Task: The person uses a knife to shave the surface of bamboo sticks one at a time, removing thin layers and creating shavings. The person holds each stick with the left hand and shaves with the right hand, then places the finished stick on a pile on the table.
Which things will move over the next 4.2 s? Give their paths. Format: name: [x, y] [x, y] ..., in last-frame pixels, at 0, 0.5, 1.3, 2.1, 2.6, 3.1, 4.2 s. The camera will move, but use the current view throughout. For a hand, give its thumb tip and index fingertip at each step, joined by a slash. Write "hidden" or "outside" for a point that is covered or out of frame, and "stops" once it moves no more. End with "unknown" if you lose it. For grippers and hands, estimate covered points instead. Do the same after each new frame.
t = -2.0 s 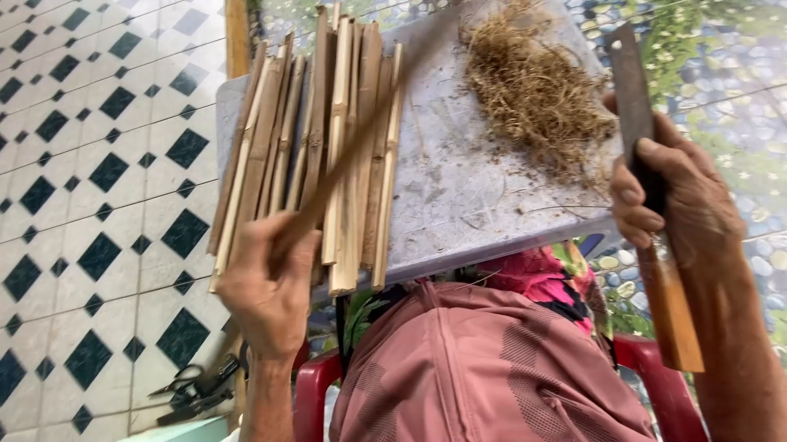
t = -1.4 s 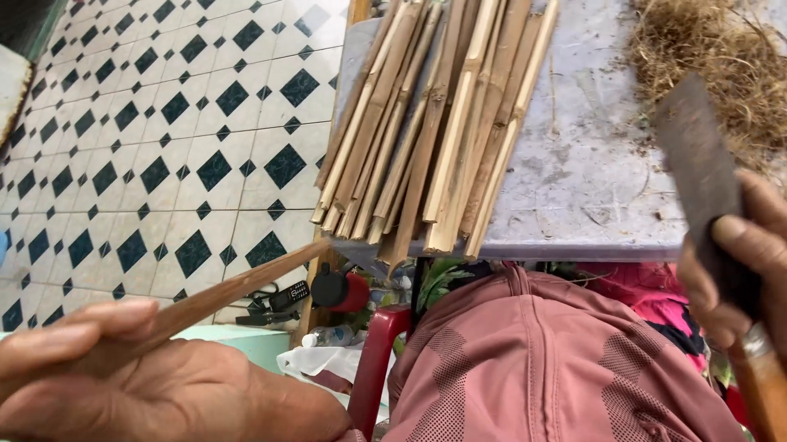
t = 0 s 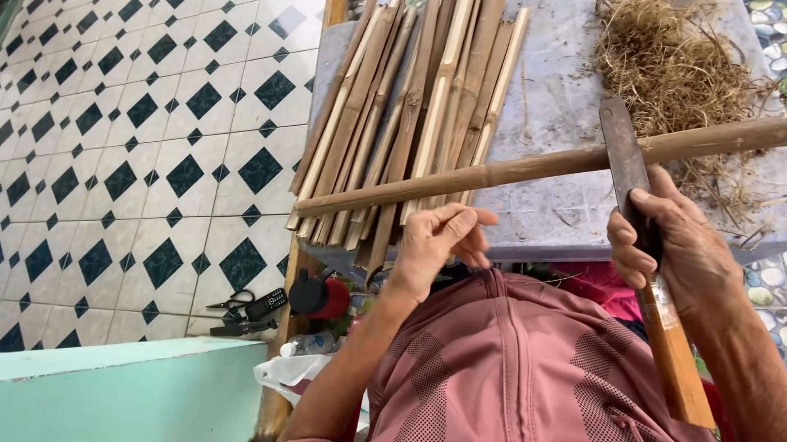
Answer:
knife with wooden handle: [648, 258] [708, 244] [607, 301] outside [589, 314] [667, 279] [603, 306]
split bamboo stick: [541, 167] [585, 146] [508, 195] [441, 229] [496, 220] [480, 245] [476, 233]
left hand: [478, 218]/[495, 223] [471, 156]/[516, 134] [487, 217]/[476, 184] [422, 253]/[414, 230] [470, 250]/[480, 243] [440, 282]/[450, 253] [465, 271]/[463, 220]
right hand: [626, 195]/[646, 190] [697, 189]/[688, 129] [568, 258]/[532, 204] outside [543, 272]/[511, 223] [637, 231]/[611, 193] [563, 260]/[539, 257]

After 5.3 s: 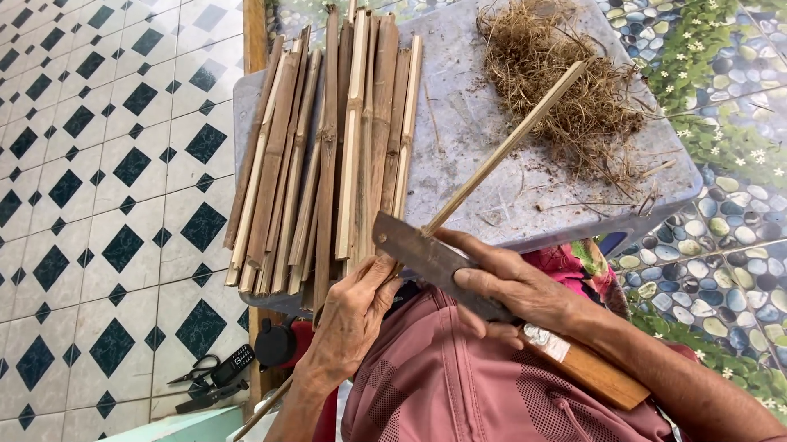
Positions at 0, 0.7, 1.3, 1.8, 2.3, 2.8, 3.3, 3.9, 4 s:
knife with wooden handle: [504, 311] [557, 260] [623, 205] [488, 309] [508, 281] [636, 190] [488, 305] [504, 299] [503, 303]
split bamboo stick: [408, 252] [397, 270] [369, 277] [404, 231] [398, 242] [377, 257] [400, 230] [411, 239] [409, 247]
left hand: [398, 283]/[400, 242] [380, 302]/[384, 261] [351, 311]/[360, 282] [387, 266]/[389, 259] [378, 271]/[373, 247] [364, 289]/[354, 265] [402, 280]/[387, 227] [387, 300]/[387, 252] [384, 307]/[384, 258]
right hand: [461, 277]/[429, 233] [522, 222]/[497, 197] [608, 158]/[595, 110] [444, 281]/[414, 232] [471, 254]/[442, 201] [621, 129]/[597, 90] [447, 280]/[419, 224] [463, 270]/[423, 248] [464, 275]/[423, 252]

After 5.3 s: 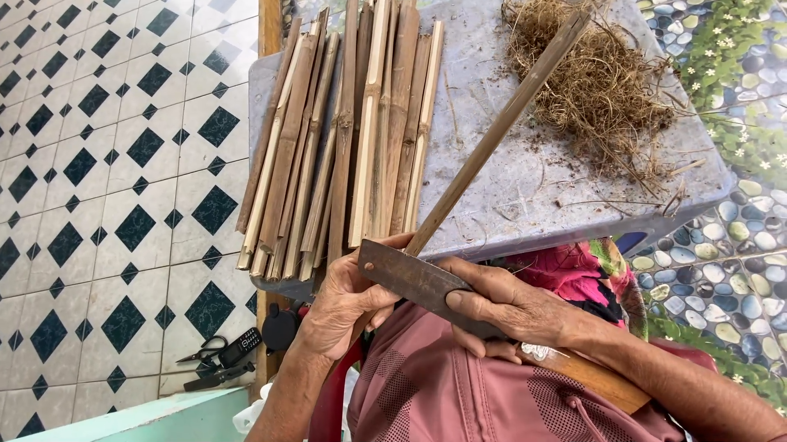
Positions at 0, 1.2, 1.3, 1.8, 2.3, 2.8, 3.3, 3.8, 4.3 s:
knife with wooden handle: [500, 327] [518, 309] [510, 317] [519, 302] [636, 210] [504, 312] [572, 245] [624, 216] [499, 312]
split bamboo stick: [421, 239] [433, 234] [439, 244] [433, 264] [380, 321] [421, 257] [396, 294] [364, 295] [423, 248]
left hand: [405, 289]/[409, 241] [410, 273]/[433, 250] [416, 282]/[431, 295] [414, 301]/[426, 261] [377, 339]/[396, 305] [412, 278]/[411, 294] [387, 310]/[390, 320] [361, 307]/[378, 307] [411, 274]/[403, 317]
right hand: [451, 299]/[420, 299] [469, 278]/[460, 281] [455, 285]/[448, 294] [472, 272]/[468, 285] [619, 150]/[614, 154] [454, 286]/[441, 295] [545, 203]/[522, 200] [601, 166]/[592, 171] [450, 284]/[449, 303]

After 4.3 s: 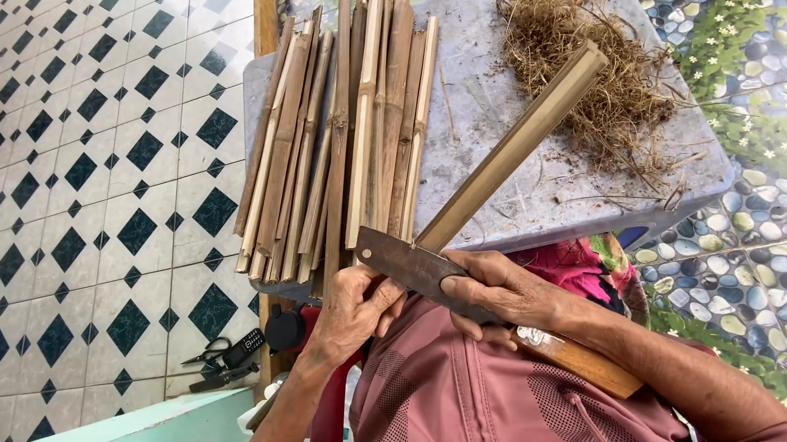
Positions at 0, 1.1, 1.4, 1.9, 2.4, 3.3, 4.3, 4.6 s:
knife with wooden handle: [494, 313] [515, 310] [515, 311] [665, 192] [549, 284] [637, 235] [712, 194] [578, 267]
split bamboo stick: [418, 249] [404, 264] [415, 264] [368, 306] [401, 295] [388, 295] [376, 305] [391, 291]
left hand: [406, 275]/[398, 319] [389, 292]/[395, 309] [389, 299]/[392, 319] [343, 342]/[366, 347] [393, 308]/[396, 327] [387, 303]/[397, 306] [372, 310]/[381, 319] [394, 291]/[398, 304]
right hand: [445, 286]/[444, 305] [469, 280]/[455, 290] [462, 285]/[452, 293] [653, 130]/[634, 136] [514, 251]/[488, 194] [618, 182]/[587, 131] [703, 126]/[670, 77] [549, 225]/[519, 166]

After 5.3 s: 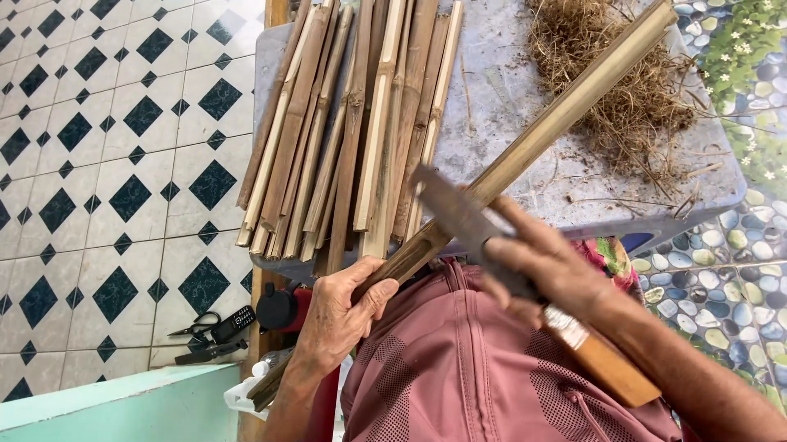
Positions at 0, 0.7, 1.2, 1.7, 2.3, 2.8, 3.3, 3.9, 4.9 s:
knife with wooden handle: [529, 286] [528, 285] [614, 232] [512, 303] [580, 248] [660, 210] [536, 272] [627, 224] [642, 201]
split bamboo stick: [457, 215] [468, 206] [441, 242] [401, 247] [414, 261] [365, 260] [405, 257] [364, 263] [494, 155]
left hand: [396, 282]/[396, 283] [396, 286]/[392, 265] [388, 298]/[391, 291] [409, 266]/[405, 239] [406, 288]/[404, 264] [366, 280]/[373, 272] [400, 282]/[389, 250] [371, 282]/[364, 242] [311, 263]/[311, 230]
right hand: [495, 248]/[494, 193] [490, 255]/[467, 215] [591, 184]/[572, 142] [463, 267]/[445, 221] [549, 209]/[528, 145] [641, 155]/[623, 130] [498, 240]/[479, 203] [605, 179]/[581, 145] [628, 146]/[620, 105]

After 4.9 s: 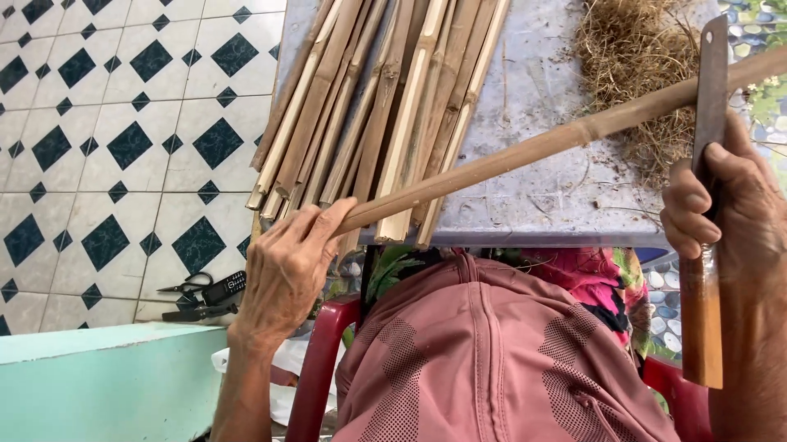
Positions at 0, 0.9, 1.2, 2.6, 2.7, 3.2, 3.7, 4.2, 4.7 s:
knife with wooden handle: [706, 209] [509, 299] [531, 293] [596, 264] [589, 265] [583, 266] stops
split bamboo stick: [553, 141] [571, 134] [581, 111] [338, 75] [348, 88] [382, 107] [393, 126] stops
left hand: [340, 230]/[348, 195] [395, 231]/[397, 231] [397, 230]/[399, 227] [280, 183]/[287, 199] [296, 188]/[309, 209] [318, 197]/[330, 174] [338, 207]/[346, 186] [334, 163]/[320, 169] [321, 141]/[327, 150]
right hand: [702, 150]/[702, 104] [467, 266]/[437, 257] [486, 252]/[462, 233] [578, 204]/[590, 214] [570, 206]/[569, 204] [561, 213]/[562, 210] stops

